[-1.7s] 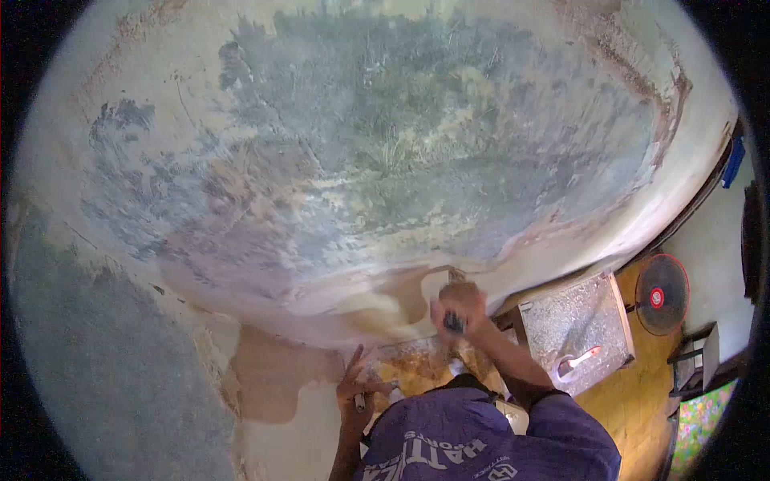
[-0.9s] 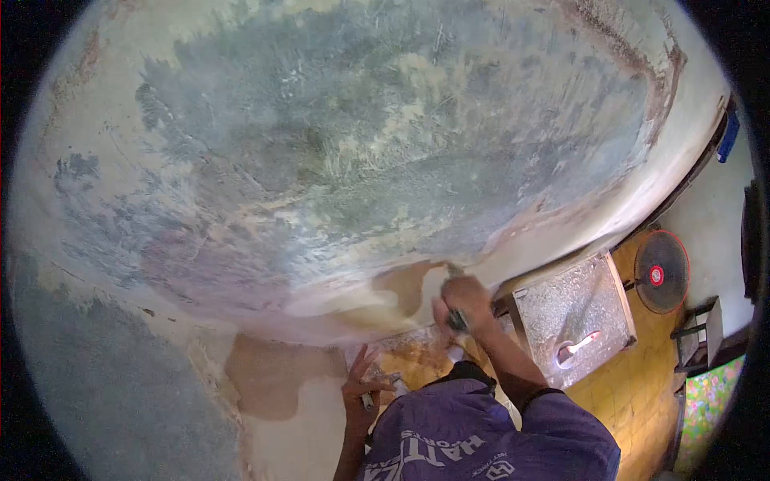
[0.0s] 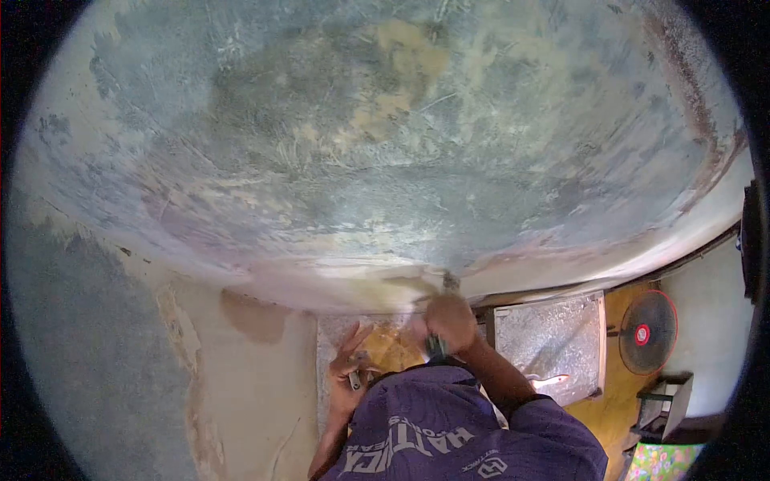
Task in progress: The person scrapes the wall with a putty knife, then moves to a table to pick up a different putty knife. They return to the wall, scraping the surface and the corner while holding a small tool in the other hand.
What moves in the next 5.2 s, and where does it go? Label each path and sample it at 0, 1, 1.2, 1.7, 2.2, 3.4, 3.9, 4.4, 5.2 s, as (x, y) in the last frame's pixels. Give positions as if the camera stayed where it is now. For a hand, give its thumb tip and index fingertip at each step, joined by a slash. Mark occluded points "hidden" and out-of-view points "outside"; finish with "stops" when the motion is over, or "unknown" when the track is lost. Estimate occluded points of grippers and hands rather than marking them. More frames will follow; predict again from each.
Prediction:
putty knife with dark green handle: (440, 322) (439, 345) (425, 336) (378, 361) (411, 341) (426, 310) (434, 331) (438, 371) (446, 328)
small white and black pen-like tool: (355, 380) (376, 387) (376, 399) (361, 434) (309, 459) (331, 433) (330, 431) (325, 440) (327, 433)
left hand: (367, 369)/(381, 367) (387, 376)/(398, 371) (384, 387)/(395, 382) (365, 419)/(374, 416) (320, 444)/(325, 446) (342, 418)/(348, 422) (342, 414)/(346, 418) (338, 424)/(345, 426) (342, 419)/(350, 420)
right hand: (408, 334)/(416, 331) (421, 362)/(442, 365) (413, 360)/(440, 359) (364, 368)/(376, 367) (383, 346)/(400, 340) (404, 303)/(416, 320) (402, 331)/(414, 348) (408, 373)/(428, 378) (415, 328)/(439, 340)

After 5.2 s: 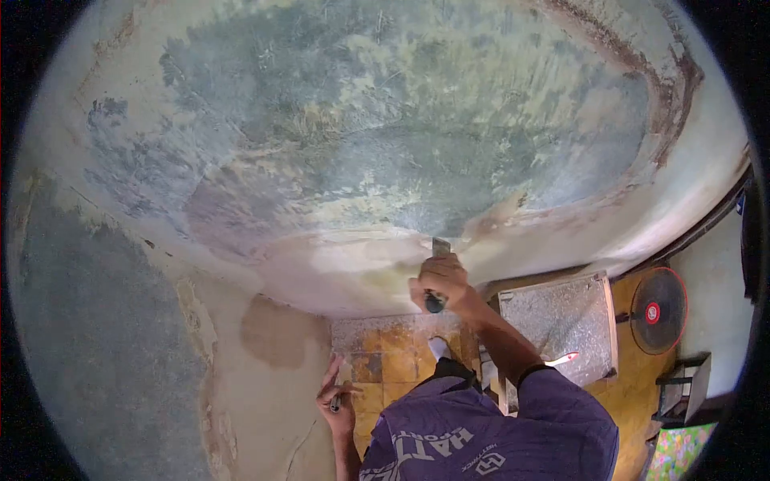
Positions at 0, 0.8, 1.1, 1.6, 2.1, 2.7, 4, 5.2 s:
putty knife with dark green handle: (438, 279) (425, 274) (425, 269) (426, 280) (413, 294) (403, 296) (410, 327) (414, 298)
small white and black pen-like tool: (336, 403) (333, 412) (330, 413) (329, 413) (325, 421) (323, 422) (314, 441) (322, 428)
left hand: (350, 389)/(358, 388) (348, 394)/(351, 397) (345, 398)/(354, 397) (343, 397)/(352, 398) (338, 403)/(346, 402) (335, 405)/(343, 405) (325, 428)/(329, 427) (338, 415)/(340, 413)
right hand: (410, 281)/(432, 290) (403, 287)/(416, 294) (402, 281)/(410, 280) (393, 289)/(406, 295) (382, 299)/(400, 309) (370, 306)/(385, 310) (391, 334)/(401, 330) (385, 307)/(402, 311)

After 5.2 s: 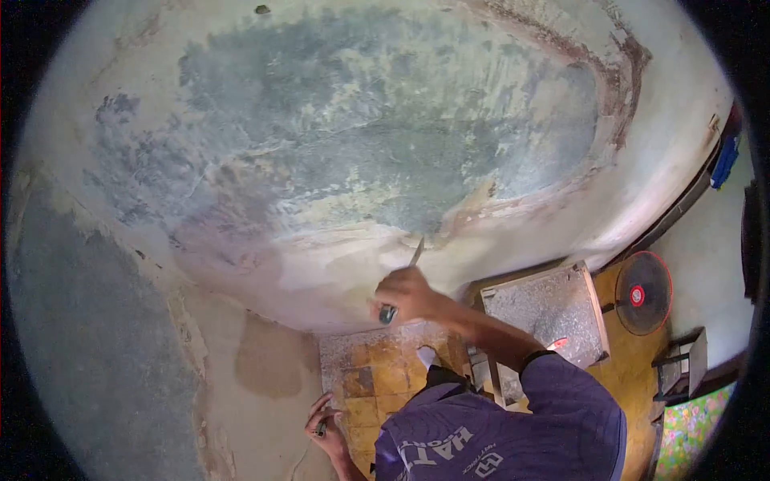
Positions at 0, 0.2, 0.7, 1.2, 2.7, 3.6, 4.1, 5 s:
putty knife with dark green handle: (401, 285) (423, 270) (424, 257) (424, 265) (412, 266) (424, 261) (419, 253) (425, 265)
right hand: (374, 295)/(391, 297) (395, 286)/(410, 286) (396, 277)/(408, 276) (398, 275)/(415, 280) (390, 291)/(393, 286) (399, 285)/(405, 278) (398, 258)/(404, 257) (401, 277)/(409, 277)

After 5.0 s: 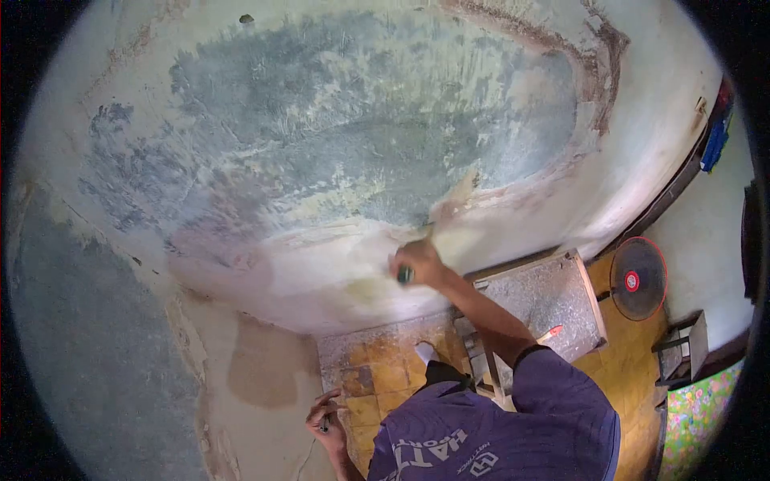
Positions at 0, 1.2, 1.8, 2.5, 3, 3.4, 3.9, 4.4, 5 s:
putty knife with dark green handle: (414, 256) (413, 279) (359, 374) (208, 451) (199, 414) (205, 415) (205, 418) (205, 421) (200, 427)
small white and black pen-like tool: (325, 422) (325, 431) (309, 476) outside (286, 477) (273, 466) (279, 466) (287, 471) (293, 473)
left hand: (336, 407)/(339, 408) (330, 423)/(335, 413) (311, 466)/(308, 463) outside (284, 467)/(270, 461) (263, 455)/(253, 451) (268, 457)/(261, 455) (271, 464)/(269, 460) (278, 467)/(275, 462)
right hand: (391, 270)/(398, 269) (399, 274)/(406, 277) (348, 382)/(356, 381) (216, 465)/(218, 457) (211, 429)/(208, 422) (220, 428)/(214, 421) (222, 436)/(217, 427) (229, 437)/(222, 435) (215, 442)/(210, 438)

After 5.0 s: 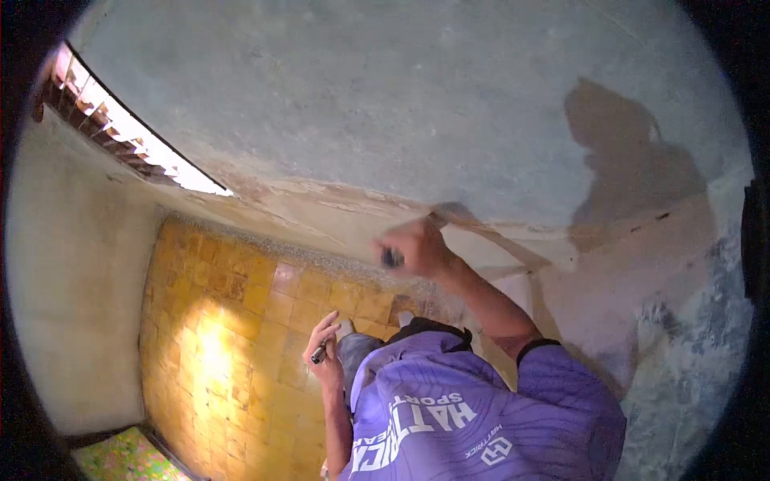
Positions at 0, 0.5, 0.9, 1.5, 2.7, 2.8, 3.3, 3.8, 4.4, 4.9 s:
putty knife with dark green handle: (409, 243) (409, 275) (428, 300) (513, 308) (644, 275) (648, 282) (623, 254) (577, 300) (574, 280) (567, 268)
small white and black pen-like tool: (319, 354) (328, 361) (310, 343) (308, 315) (354, 211) (333, 203) (355, 178) (354, 182) (371, 176) (380, 174)
left hand: (331, 331)/(338, 327) (342, 337)/(350, 335) (328, 324)/(337, 330) (335, 306)/(338, 309) (391, 181)/(361, 131) (369, 176)/(330, 131) (373, 164)/(357, 132) (371, 171)/(344, 121) (376, 176)/(368, 133) (389, 182)/(377, 154)
right hand: (380, 265)/(388, 257) (380, 291)/(385, 283) (410, 306)/(425, 296) (491, 305)/(503, 308) (649, 307)/(622, 289) (652, 308)/(625, 289) (621, 244)/(609, 247) (558, 297)/(586, 304) (557, 299)/(573, 292) (571, 251)/(595, 237)

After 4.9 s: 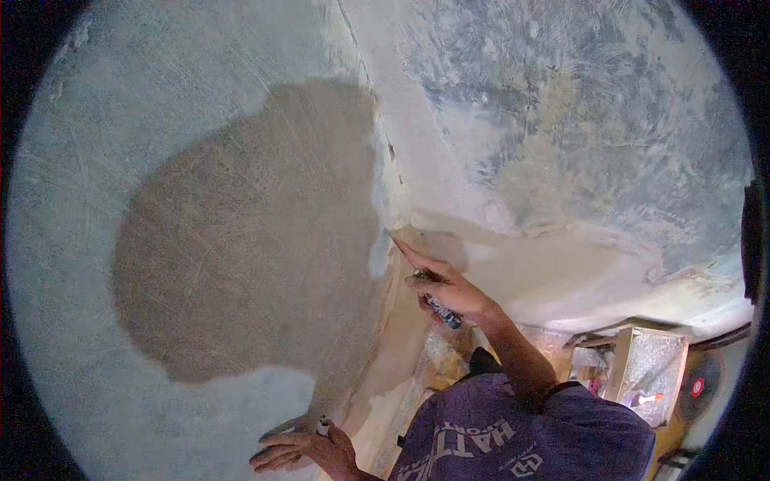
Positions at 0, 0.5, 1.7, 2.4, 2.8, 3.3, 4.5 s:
left hand: (330, 423)/(304, 424) (330, 417)/(309, 424) (324, 419)/(290, 424) (329, 426)/(277, 432) (327, 422)/(272, 434) (323, 418)/(274, 432) (328, 418)/(291, 428)
right hand: (410, 284)/(401, 246) (408, 256)/(397, 234) (402, 256)/(396, 233) (404, 251)/(398, 225) (405, 253)/(399, 228) (402, 254)/(397, 229) (398, 253)/(396, 227)

